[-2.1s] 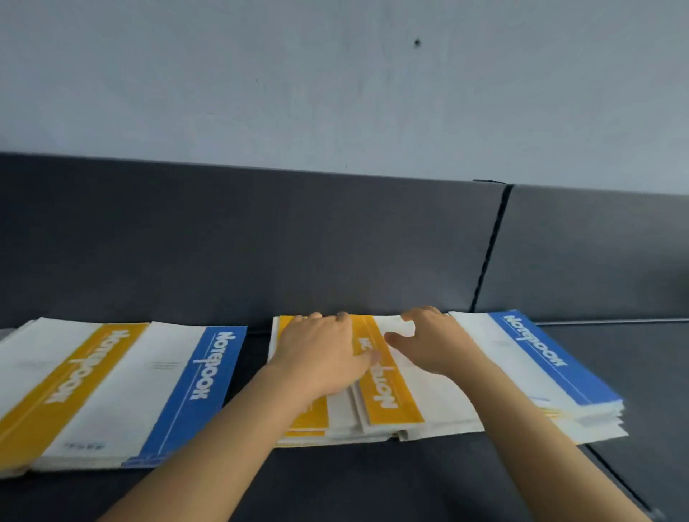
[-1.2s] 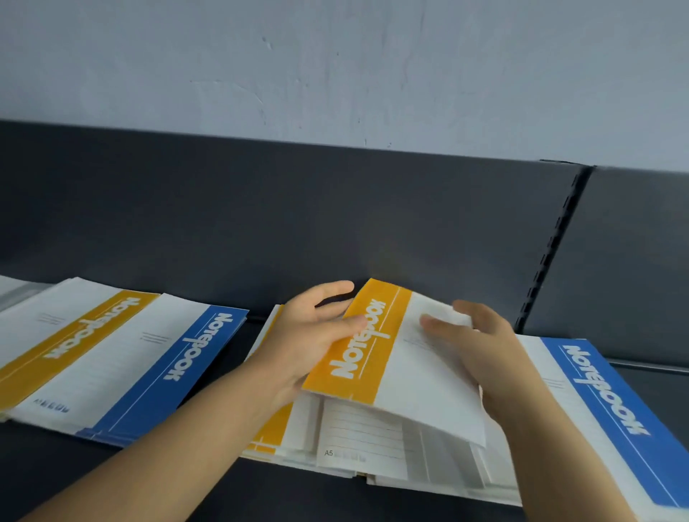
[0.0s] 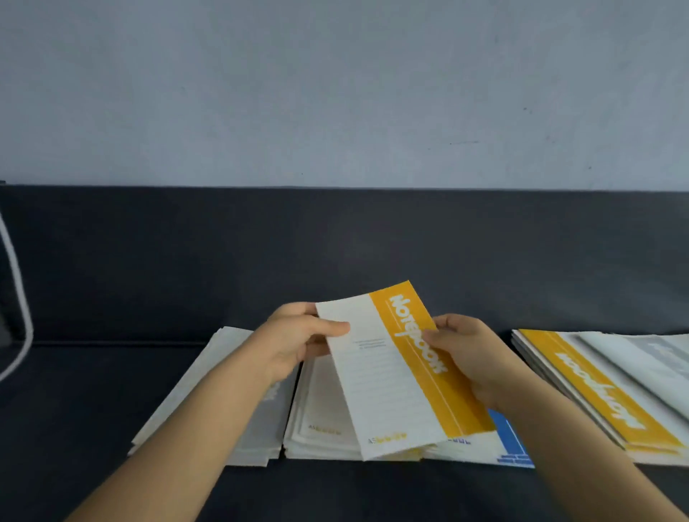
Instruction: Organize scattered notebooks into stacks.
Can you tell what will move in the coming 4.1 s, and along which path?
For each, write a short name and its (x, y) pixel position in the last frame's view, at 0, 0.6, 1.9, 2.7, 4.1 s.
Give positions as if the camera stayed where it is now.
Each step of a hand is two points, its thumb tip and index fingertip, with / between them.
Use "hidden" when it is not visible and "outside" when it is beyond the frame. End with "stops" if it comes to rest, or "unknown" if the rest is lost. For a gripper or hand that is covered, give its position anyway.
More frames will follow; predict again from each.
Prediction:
yellow-striped notebook: (396, 371) (367, 387) (357, 386) stops
gray-striped notebook: (651, 371) (651, 371) outside outside (238, 379)
left hand: (345, 332)/(347, 318) (350, 366)/(330, 333) outside/(626, 323) (661, 344)/(626, 309) (303, 333)/(280, 296)
right hand: (419, 334)/(414, 336) (363, 363)/(373, 344) (683, 359)/(672, 341) outside/(682, 316) (332, 339)/(350, 316)

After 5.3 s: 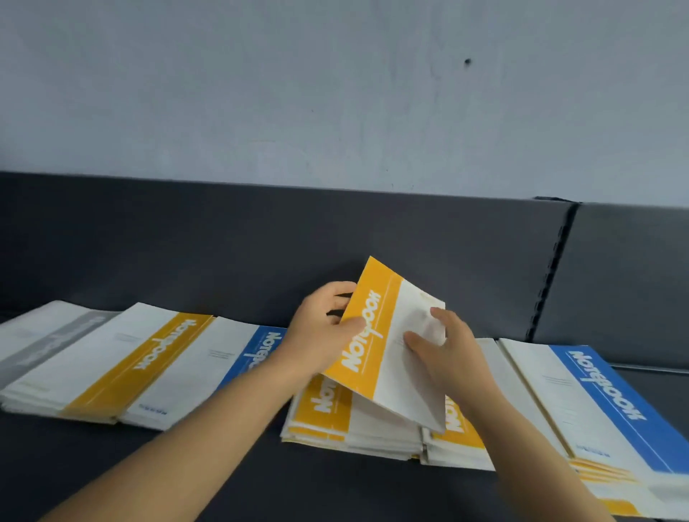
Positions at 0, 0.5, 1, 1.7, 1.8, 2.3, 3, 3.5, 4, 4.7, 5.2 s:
yellow-striped notebook: (393, 342) (101, 371) (96, 345) (100, 366) (100, 366) (100, 366) (100, 366) (100, 366) (100, 366) hidden hidden
yellow-striped notebook: (344, 404) (344, 404) (344, 404) (344, 404) (344, 404) (364, 383) (293, 375) (5, 329) (51, 343) (106, 355) (106, 355)
left hand: (365, 321)/(362, 288) (125, 319)/(146, 306) (107, 314)/(123, 292) (280, 366)/(279, 326) (344, 378)/(325, 353) (378, 370)/(352, 309) (301, 322)/(315, 299) (4, 290)/(44, 276) (90, 282)/(101, 262) (151, 330)/(176, 300) (336, 379)/(322, 356)
right hand: (409, 328)/(429, 304) (119, 327)/(151, 323) (163, 323)/(187, 301) (321, 342)/(353, 330) (370, 360)/(401, 355) (382, 346)/(404, 348) (299, 337)/(312, 280) (49, 288)/(75, 303) (79, 318)/(118, 294) (210, 350)/(243, 331) (362, 382)/(390, 369)

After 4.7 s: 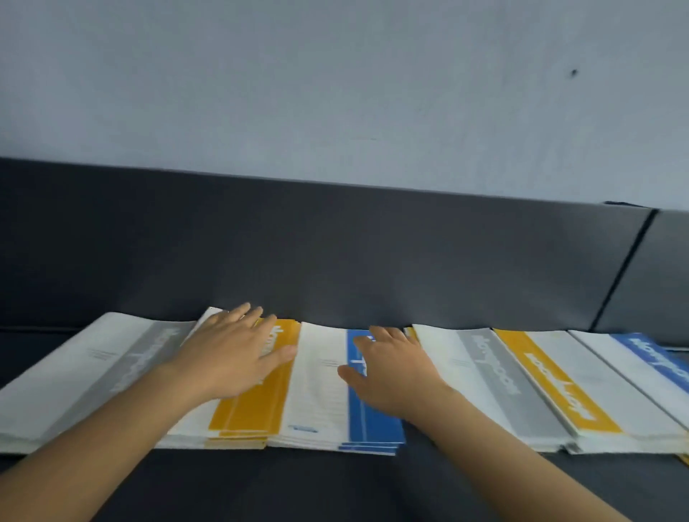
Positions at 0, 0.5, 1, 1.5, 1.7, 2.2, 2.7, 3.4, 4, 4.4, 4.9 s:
gray-striped notebook: (484, 382) (484, 382) (473, 380) (463, 344) (386, 332) (105, 335) (85, 379) stops
yellow-striped notebook: hidden hidden hidden (478, 391) (478, 391) (478, 391) (478, 391) (478, 391) (466, 358) (328, 346) (225, 375)
left hand: (300, 346)/(281, 310) (478, 382)/(440, 359) (487, 383)/(445, 344) (447, 349)/(432, 320) (366, 333)/(360, 307) (102, 339)/(95, 307) (91, 338)/(106, 330) (468, 360)/(436, 353) (440, 343)/(442, 311) (296, 349)/(310, 318) (199, 304)/(204, 300)
right hand: (341, 361)/(356, 339) (492, 382)/(501, 367) (496, 391)/(493, 372) (488, 351)/(493, 316) (406, 353)/(420, 304) (103, 345)/(136, 314) (115, 346)/(148, 332) (469, 360)/(469, 334) (472, 340)/(466, 328) (345, 326)/(355, 296) (197, 316)/(234, 324)

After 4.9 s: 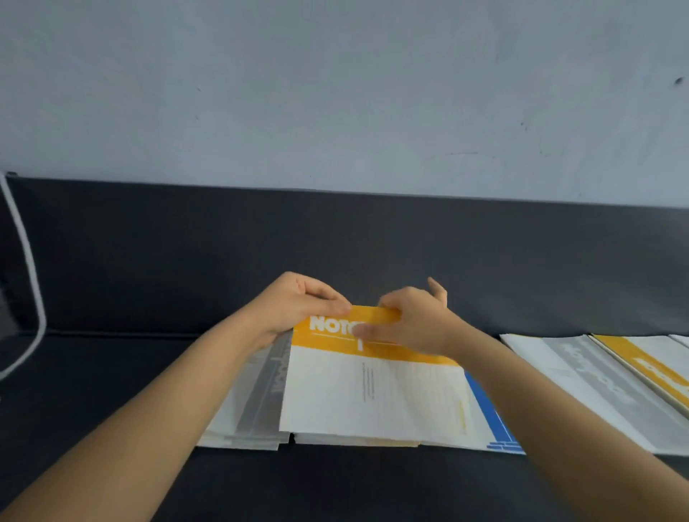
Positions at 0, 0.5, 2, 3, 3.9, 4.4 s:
yellow-striped notebook: (377, 377) (365, 392) (362, 377) (362, 377) hidden hidden
yellow-striped notebook: (657, 366) (657, 366) (666, 390) (533, 382) (359, 372) (358, 371)
left hand: (350, 311)/(349, 308) (356, 342)/(337, 309) (674, 378)/(641, 337) (529, 336)/(538, 290) (375, 371)/(350, 331) (523, 369)/(474, 314)
right hand: (350, 322)/(375, 329) (397, 353)/(395, 334) outside/(672, 380) (525, 368)/(505, 282) (377, 362)/(374, 339) (527, 356)/(523, 325)

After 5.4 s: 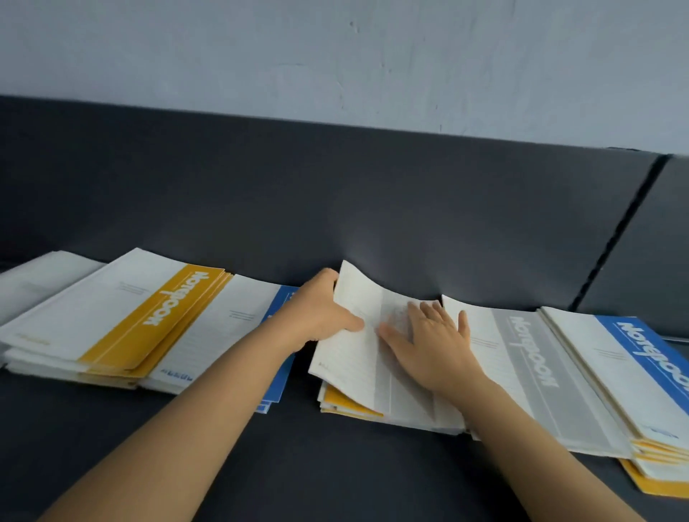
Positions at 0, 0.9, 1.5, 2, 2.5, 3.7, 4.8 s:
gray-striped notebook: (382, 350) (46, 305) (43, 288) (43, 288) (43, 288) hidden hidden
gray-striped notebook: (527, 371) (527, 371) (527, 371) (504, 361) (435, 332) (18, 306) (3, 307)
left hand: (363, 327)/(346, 291) (17, 292)/(36, 251) (181, 281)/(200, 238) (490, 342)/(452, 305) (406, 304)/(389, 257) outside/(13, 256) (383, 341)/(373, 298)
right hand: (385, 316)/(405, 303) (22, 295)/(67, 279) (213, 290)/(243, 278) (490, 348)/(487, 385) (461, 323)/(459, 312) (4, 297)/(51, 282) (407, 351)/(418, 349)

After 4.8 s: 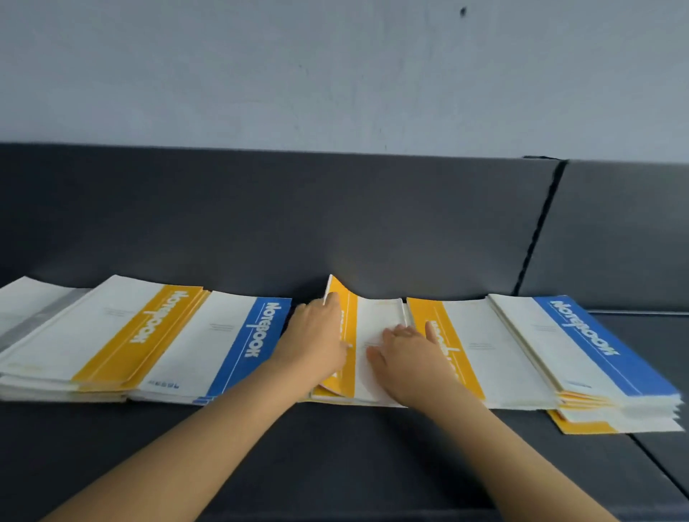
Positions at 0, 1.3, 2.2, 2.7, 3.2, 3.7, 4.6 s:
yellow-striped notebook: (364, 344) (37, 337) (94, 336) (85, 341) stops
gray-striped notebook: hidden (323, 356) (323, 356) (324, 349) (34, 295) outside (31, 305)
left hand: (350, 336)/(339, 300) (40, 289)/(55, 278) (142, 311)/(158, 308) (297, 330)/(311, 318) (21, 276)/(34, 254) outside (342, 346)/(320, 323)
right hand: (372, 342)/(383, 341) (61, 287)/(78, 292) (298, 318)/(321, 315) (333, 321)/(351, 310) (81, 303)/(119, 277) (11, 336)/(63, 321) (344, 330)/(373, 334)

